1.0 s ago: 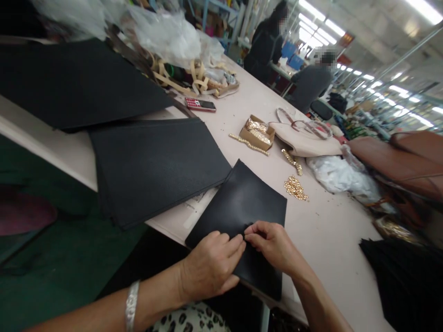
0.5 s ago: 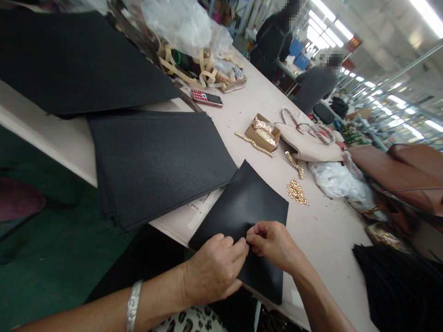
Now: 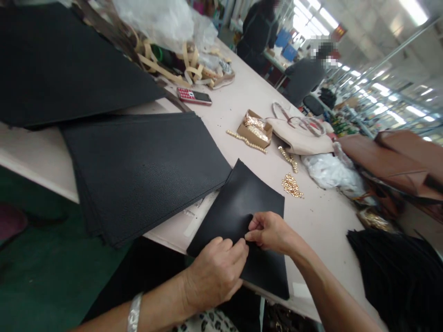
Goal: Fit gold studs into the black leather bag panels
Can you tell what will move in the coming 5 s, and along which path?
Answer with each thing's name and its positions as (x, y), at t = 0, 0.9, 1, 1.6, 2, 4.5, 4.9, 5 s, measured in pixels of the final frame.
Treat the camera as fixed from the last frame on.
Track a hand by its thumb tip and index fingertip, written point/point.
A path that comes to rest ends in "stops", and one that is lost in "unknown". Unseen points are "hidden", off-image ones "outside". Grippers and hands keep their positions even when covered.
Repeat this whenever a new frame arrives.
black leather panel: (242, 221) (320, 260) (336, 261) stops
gold stud: (246, 238) (328, 273) hidden hidden hidden (340, 275) stops
left hand: (244, 281)/(249, 249) (248, 260)/(258, 230) (249, 260)/(257, 229) (198, 271)/(219, 234) (151, 268)/(172, 250) unknown
right hand: (245, 237)/(249, 233) (358, 265)/(356, 260) (338, 270)/(333, 257) (204, 303)/(189, 326) (158, 178)/(152, 179) (303, 212)/(297, 205) (304, 194)/(297, 191) (304, 193)/(297, 191)

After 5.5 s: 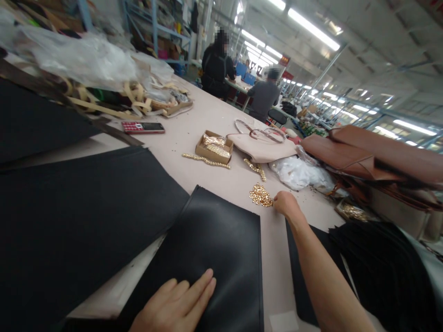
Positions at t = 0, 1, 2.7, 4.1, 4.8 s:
black leather panel: (206, 263) (216, 254) (327, 275) (322, 269) (322, 269)
gold stud: hidden (216, 278) (325, 288) (333, 295) (333, 295)
left hand: outside/(216, 283) outside/(211, 302) (163, 331)/(205, 286) (89, 329)/(152, 271) outside/(116, 304)
right hand: (276, 201)/(276, 201) (212, 279)/(210, 287) (365, 281)/(358, 269) outside outside

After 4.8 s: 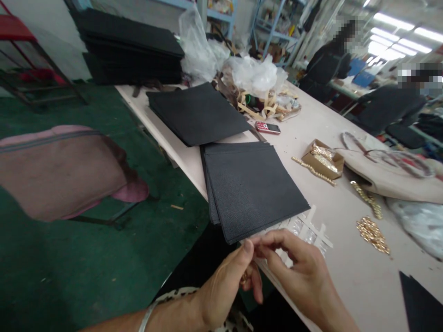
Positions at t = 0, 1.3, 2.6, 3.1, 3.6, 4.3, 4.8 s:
black leather panel: (255, 187) (285, 256) (354, 288) (319, 271) (321, 269) (324, 267) (325, 272)
gold stud: hidden hidden hidden hidden hidden (344, 290) (335, 290)
left hand: (246, 241)/(271, 244) (271, 281)/(270, 270) (295, 299)/(349, 280) (300, 291)/(321, 291) unknown
right hand: (269, 249)/(262, 247) (277, 251)/(274, 251) unknown

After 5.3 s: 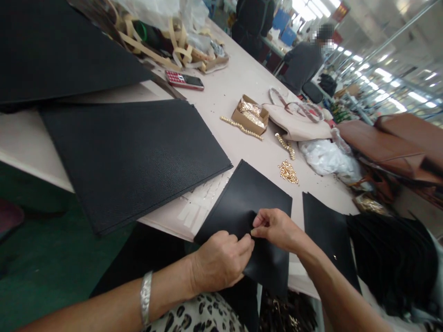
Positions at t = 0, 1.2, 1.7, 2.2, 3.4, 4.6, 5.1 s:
black leather panel: (251, 218) (296, 231) (332, 243) stops
black leather panel: (138, 159) (138, 159) (138, 159) (138, 159) (183, 211) (196, 229) (292, 233)
gold stud: (252, 234) (296, 237) (335, 254) stops
right hand: (254, 232)/(256, 229) (359, 248)/(353, 233) (267, 282)/(258, 272) (208, 268)/(196, 267) (193, 215)/(187, 219) (186, 229)/(195, 229) unknown

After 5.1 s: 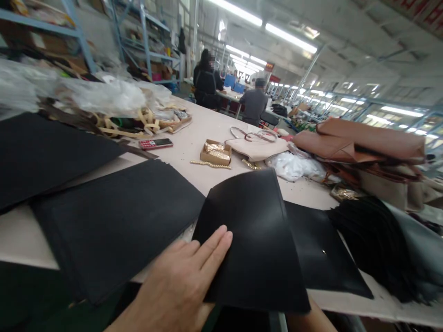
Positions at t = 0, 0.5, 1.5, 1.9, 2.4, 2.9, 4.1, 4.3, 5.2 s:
black leather panel: (248, 240) (234, 248) (234, 242) (234, 239) (234, 238) (234, 236) (327, 249) (313, 244) (313, 244)
handful of gold studs: hidden hidden hidden hidden hidden hidden (212, 300) (214, 291) (146, 296)
gold stud: hidden hidden hidden (233, 247) (229, 252) (231, 251) (329, 256) (327, 265) hidden
left hand: (196, 290)/(231, 237) (229, 297)/(241, 257) unknown

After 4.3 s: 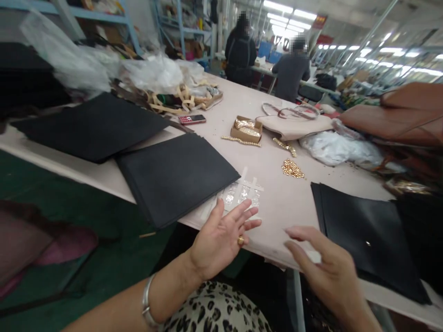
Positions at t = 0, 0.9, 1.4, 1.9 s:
black leather panel: (179, 173) (179, 173) (179, 173) (193, 189)
handful of gold studs: (241, 241) (189, 230) (159, 224) hidden
left hand: (220, 199)/(253, 203) (184, 202)/(220, 200) (151, 196)/(167, 193) (160, 241)/(177, 252)
right hand: (295, 244)/(291, 234) (209, 239)/(195, 241) (170, 202)/(155, 201) (193, 184)/(189, 190)

